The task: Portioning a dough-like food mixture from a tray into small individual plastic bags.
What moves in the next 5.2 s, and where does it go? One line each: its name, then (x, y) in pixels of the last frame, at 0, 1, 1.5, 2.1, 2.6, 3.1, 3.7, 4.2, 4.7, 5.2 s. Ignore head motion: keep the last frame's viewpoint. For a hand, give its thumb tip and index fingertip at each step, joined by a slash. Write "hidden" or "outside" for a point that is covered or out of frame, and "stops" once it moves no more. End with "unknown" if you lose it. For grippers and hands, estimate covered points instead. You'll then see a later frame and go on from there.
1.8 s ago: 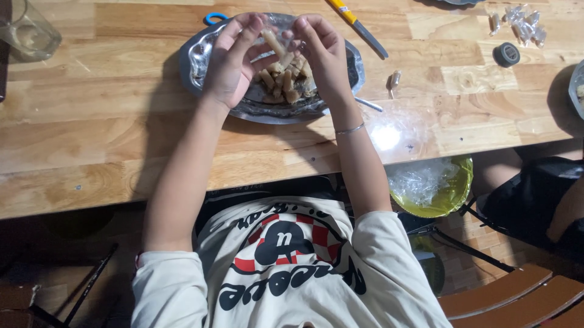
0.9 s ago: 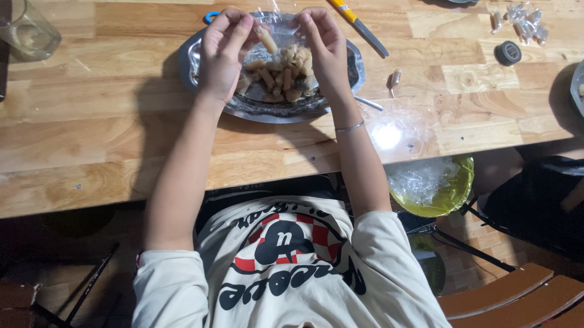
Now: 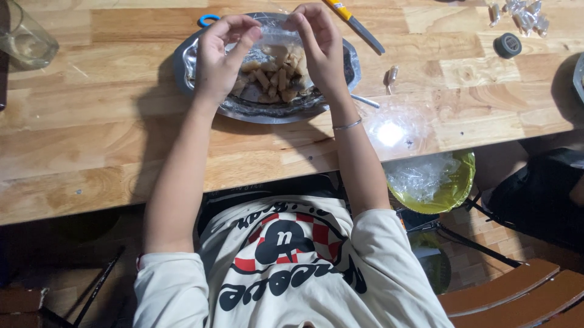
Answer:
clear plastic wrapper: (392, 76) (392, 76) (392, 76) (392, 76) (396, 66) (385, 9) (285, 28) (278, 40) (272, 44) (271, 48)
beige dough piece: (392, 75) (392, 75) (392, 75) (392, 75) (395, 66) (384, 10) (284, 28) (278, 40) (272, 44) (278, 46)
left hand: (258, 31)/(259, 25) (260, 36)/(268, 36) (274, 42)/(276, 34) unknown
right hand: (298, 19)/(291, 19) (295, 27)/(293, 28) (528, 142)/(527, 143) (442, 129)/(447, 126) (391, 70)/(397, 79) (373, 30)/(381, 32) (301, 29)/(296, 21) (294, 33)/(299, 41) (279, 57)/(283, 17) (281, 39)/(285, 78)

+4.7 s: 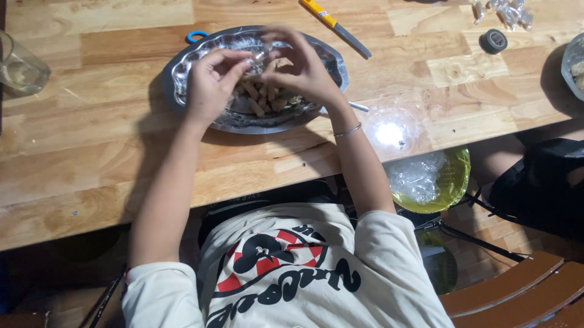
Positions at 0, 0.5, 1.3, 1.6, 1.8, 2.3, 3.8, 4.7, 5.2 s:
clear plastic wrapper: (256, 62) (256, 66) (272, 67) (274, 63) (273, 60) (269, 61) (272, 64) (278, 63) (278, 61)
beige dough piece: (256, 62) (262, 64) (272, 67) (276, 63) (275, 60) (271, 61) (272, 64) (277, 63) (277, 61)
left hand: (248, 66)/(251, 56) (244, 64)/(247, 58) (253, 66)/(262, 78) (258, 67)/(262, 64) (257, 65)/(258, 60) (255, 64)/(250, 66) (263, 78)/(265, 73) (265, 78)/(271, 72) (265, 75)/(266, 73)
right hand: (265, 73)/(265, 36) (264, 57)/(272, 93) (268, 75)/(265, 58) (269, 73)/(268, 55) (268, 69)/(268, 58) (273, 51)/(269, 80) (281, 55)/(284, 53) (291, 55)/(299, 26) (291, 47)/(286, 39)

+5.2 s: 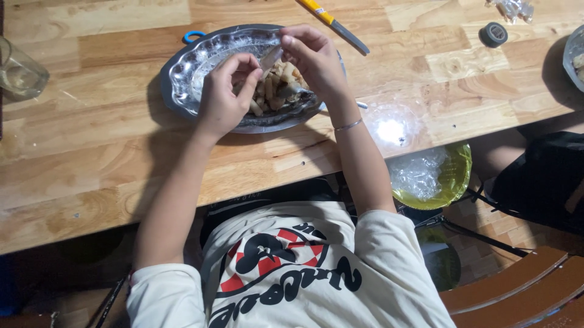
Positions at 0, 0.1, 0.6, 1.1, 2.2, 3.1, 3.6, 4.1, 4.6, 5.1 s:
clear plastic wrapper: (271, 57) (272, 55) (276, 61) (266, 42) (244, 47) (249, 49) (250, 48) (249, 48) (254, 44) (266, 56)
beige dough piece: (271, 57) (272, 55) (276, 61) (263, 47) (248, 54) (252, 54) (253, 53) (251, 54) (257, 50) (267, 61)
left hand: (260, 72)/(261, 70) (259, 70)/(258, 68) (260, 75)/(262, 69) (254, 65)/(257, 64) (252, 63)/(242, 65) (248, 61)/(248, 55) (243, 60)/(248, 58) (239, 57)/(239, 60) (244, 59)/(247, 59) (254, 70)/(254, 65)
right hand: (285, 43)/(280, 35) (287, 37)/(284, 31) (295, 23)/(312, 48) (262, 61)/(256, 51) (255, 73)/(251, 61) (262, 63)/(255, 60) (250, 69)/(257, 52) (256, 61)/(251, 56) (259, 58)/(257, 49) (250, 68)/(260, 60)

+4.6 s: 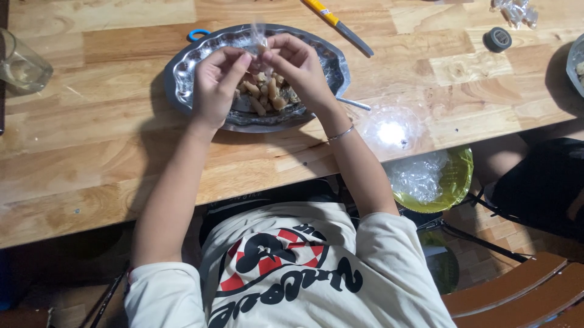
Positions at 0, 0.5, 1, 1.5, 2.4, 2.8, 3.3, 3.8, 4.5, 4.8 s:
clear plastic wrapper: (259, 44) (271, 56) (272, 56) (262, 47) (256, 68) (248, 49) (253, 46) (272, 41) (440, 172) hidden
beige dough piece: (262, 49) (272, 61) (272, 62) (275, 43) (267, 62) hidden hidden hidden hidden hidden
left hand: (249, 58)/(252, 59) (258, 70)/(259, 65) (258, 67)/(257, 67) (248, 57)/(247, 62) (242, 56)/(239, 60) (234, 50)/(232, 56) (250, 58)/(249, 61) (256, 61)/(254, 61) (228, 50)/(237, 54) (225, 51)/(218, 34)
right hand: (264, 58)/(262, 48) (255, 67)/(264, 60) (253, 74)/(264, 67) (270, 56)/(266, 41) (257, 68)/(249, 59) (291, 40)/(282, 30) (249, 75)/(250, 66) (275, 53)/(274, 47) (446, 174)/(455, 171) (482, 151)/(508, 144)

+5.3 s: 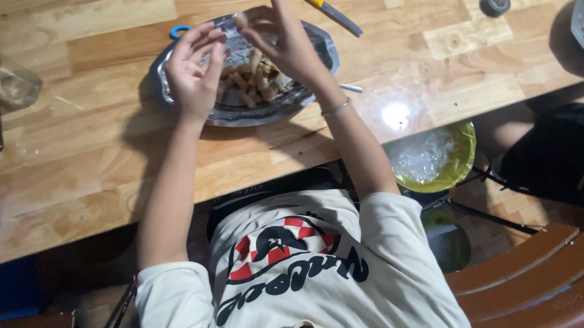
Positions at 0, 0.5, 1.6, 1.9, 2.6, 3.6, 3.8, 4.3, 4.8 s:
clear plastic wrapper: (240, 22) (227, 41) (227, 47) (223, 47) (221, 45) (211, 65) (210, 64) (203, 42) (211, 38)
beige dough piece: (240, 22) (228, 42) (227, 47) (223, 47) (223, 46) (211, 67) (209, 66) (201, 41) (210, 38)
left hand: (221, 45)/(213, 28) (222, 49)/(216, 28) (218, 47)/(216, 40) (206, 45)/(209, 40) (199, 36)/(206, 31) (204, 39)/(211, 38) (206, 40)/(213, 41) (180, 31)/(190, 33) (184, 33)/(185, 35)
right hand: (246, 34)/outside (232, 57)/(232, 35) (228, 57)/(235, 46) (227, 60)/(237, 49) (226, 61)/(238, 47) (219, 71)/(208, 55) (217, 75)/(210, 65) (235, 54)/(232, 51) (239, 44)/(235, 31)

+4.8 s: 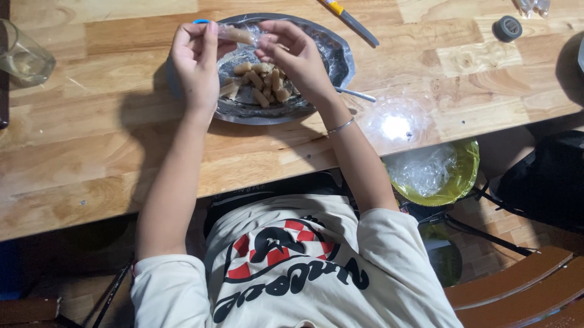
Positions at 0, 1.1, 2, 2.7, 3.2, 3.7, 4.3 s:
clear plastic wrapper: (237, 36) (235, 56) (249, 32) (245, 31) (242, 40) (239, 32) (249, 49)
beige dough piece: (236, 36) (231, 54) (256, 35) (255, 30) (257, 29) (258, 32) (268, 42)
left hand: (213, 28)/(212, 31) (206, 27)/(214, 52) (248, 42)/(243, 35) (231, 37)/(229, 37) (228, 39)/(226, 32) (223, 32)/(220, 34) (221, 32)/(222, 34)
right hand: (265, 44)/(262, 31) (263, 41)/(264, 48) (260, 44)/(260, 30) (259, 44)/(254, 25) (264, 36)/(258, 33) (266, 36)/(259, 26) (278, 29)/(264, 32)

